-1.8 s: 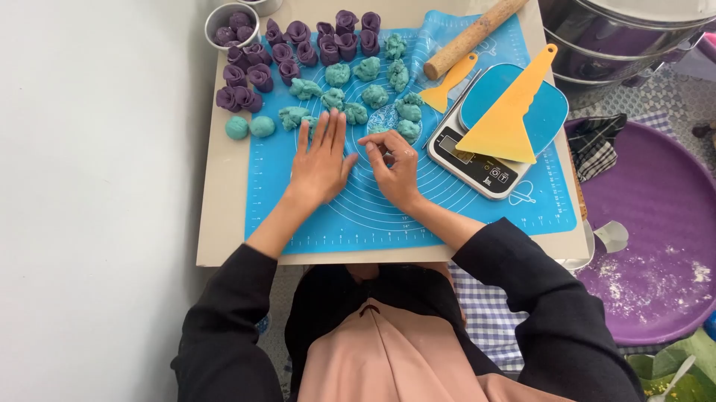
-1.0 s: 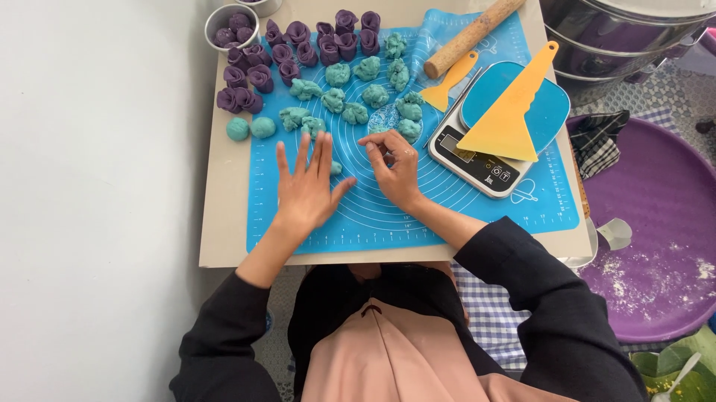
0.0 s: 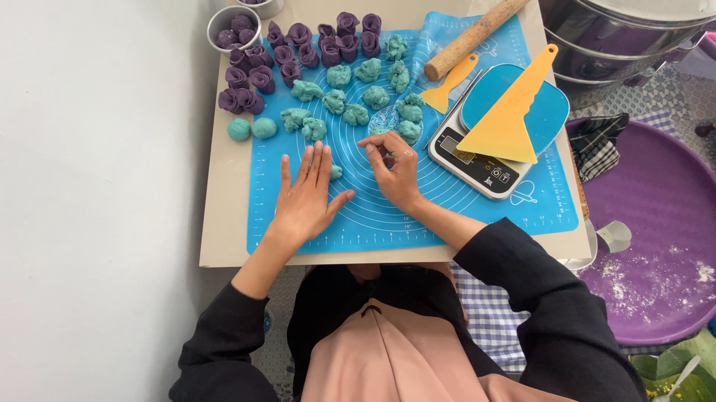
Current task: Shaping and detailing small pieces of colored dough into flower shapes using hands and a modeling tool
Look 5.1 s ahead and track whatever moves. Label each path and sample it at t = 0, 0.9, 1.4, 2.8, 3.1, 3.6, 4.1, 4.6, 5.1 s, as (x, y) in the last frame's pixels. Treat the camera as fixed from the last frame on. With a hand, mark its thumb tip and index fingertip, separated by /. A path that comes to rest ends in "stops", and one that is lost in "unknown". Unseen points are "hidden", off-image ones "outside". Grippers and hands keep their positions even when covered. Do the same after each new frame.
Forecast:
teal dough piece: (333, 172) (335, 164) (338, 188) (337, 161) (339, 175) (340, 167) (329, 184) (315, 186) (295, 184)
left hand: (354, 193)/(329, 150) (354, 170)/(332, 129) (363, 222)/(336, 185) (354, 160)/(331, 120) (358, 200)/(334, 157) (357, 176)/(332, 139) (319, 201)/(321, 172) (307, 196)/(299, 179) (287, 190)/(283, 184)
right hand: (369, 143)/(359, 143) (369, 143)/(359, 144) (370, 144)/(360, 144) (369, 145)/(359, 144) (369, 144)/(359, 144) (369, 144)/(359, 144) (367, 145)/(357, 146) (344, 176)/(337, 162) (341, 180)/(336, 175)

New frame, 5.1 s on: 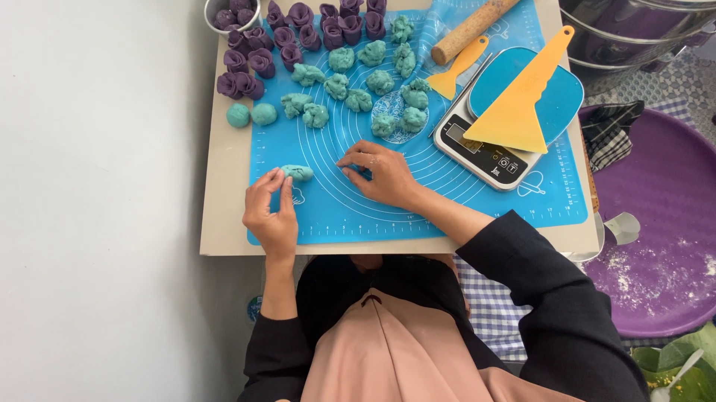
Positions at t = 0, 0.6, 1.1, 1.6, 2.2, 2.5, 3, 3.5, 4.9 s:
teal dough piece: (296, 173) (303, 166) (312, 172) (313, 168) (317, 170) hidden hidden hidden hidden
left hand: (288, 179)/(284, 173) (301, 180)/(302, 169) (310, 177)/(308, 165) (319, 171)/(317, 162) (300, 108)/(302, 106) (351, 132)/(335, 94) (305, 181)/(283, 146) (318, 210)/(316, 172) (336, 169)/(312, 133)

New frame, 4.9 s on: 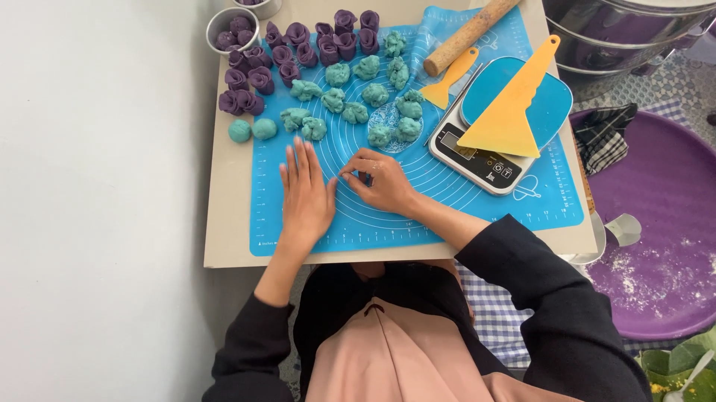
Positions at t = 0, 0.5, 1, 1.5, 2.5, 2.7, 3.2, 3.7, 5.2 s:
teal dough piece: hidden hidden hidden hidden hidden hidden (308, 227) (315, 191) (317, 188)
left hand: (334, 179)/(310, 146) (340, 175)/(318, 137) (332, 209)/(314, 182) (337, 159)/(309, 124) (311, 219)/(288, 185) (300, 177)/(271, 147) (313, 240)/(306, 198) (337, 193)/(316, 177) (327, 198)/(319, 172)

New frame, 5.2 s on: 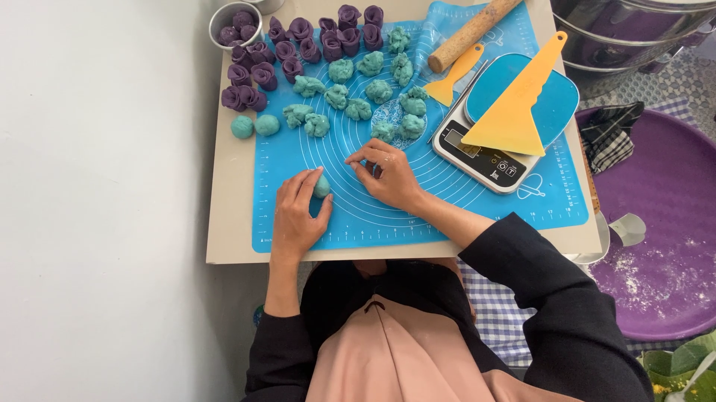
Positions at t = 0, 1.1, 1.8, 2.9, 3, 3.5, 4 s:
teal dough piece: (320, 185) (313, 182) (319, 185) (320, 195) (321, 198) (326, 198) (327, 201)
left hand: (329, 195)/(322, 169) (323, 190)/(311, 168) (330, 192)/(318, 169) (309, 193)/(317, 176) (314, 194)/(320, 177) (324, 199)/(327, 188) (330, 200)/(329, 193)

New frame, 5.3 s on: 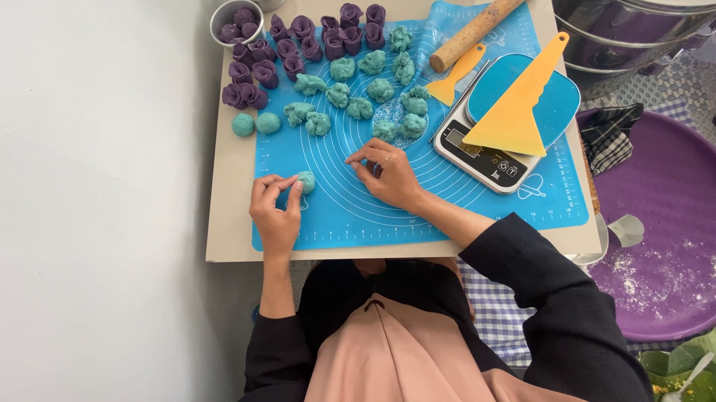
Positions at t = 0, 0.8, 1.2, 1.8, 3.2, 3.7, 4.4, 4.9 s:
teal dough piece: (304, 182) (315, 183) (314, 186) (321, 193) (323, 193) hidden hidden hidden
left hand: (297, 181)/(295, 177) (316, 187)/(316, 183) (323, 193)/(314, 180) (337, 203)/(324, 173) (346, 198)/(312, 192) (352, 189)/(332, 150) (334, 217)/(322, 183) (339, 163)/(324, 133)

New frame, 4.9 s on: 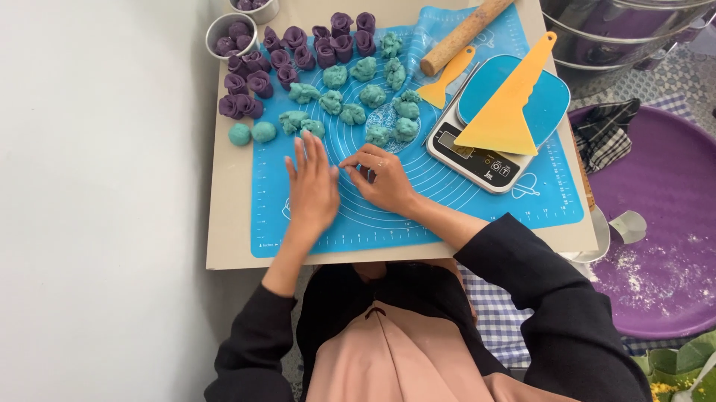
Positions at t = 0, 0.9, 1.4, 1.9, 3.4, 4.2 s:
teal dough piece: hidden hidden hidden (307, 204) (289, 209) hidden
left hand: (334, 169)/(319, 139) (331, 230)/(324, 194) (350, 181)/(328, 148) (297, 199)/(290, 168) (260, 189)/(247, 176) (339, 221)/(321, 180)

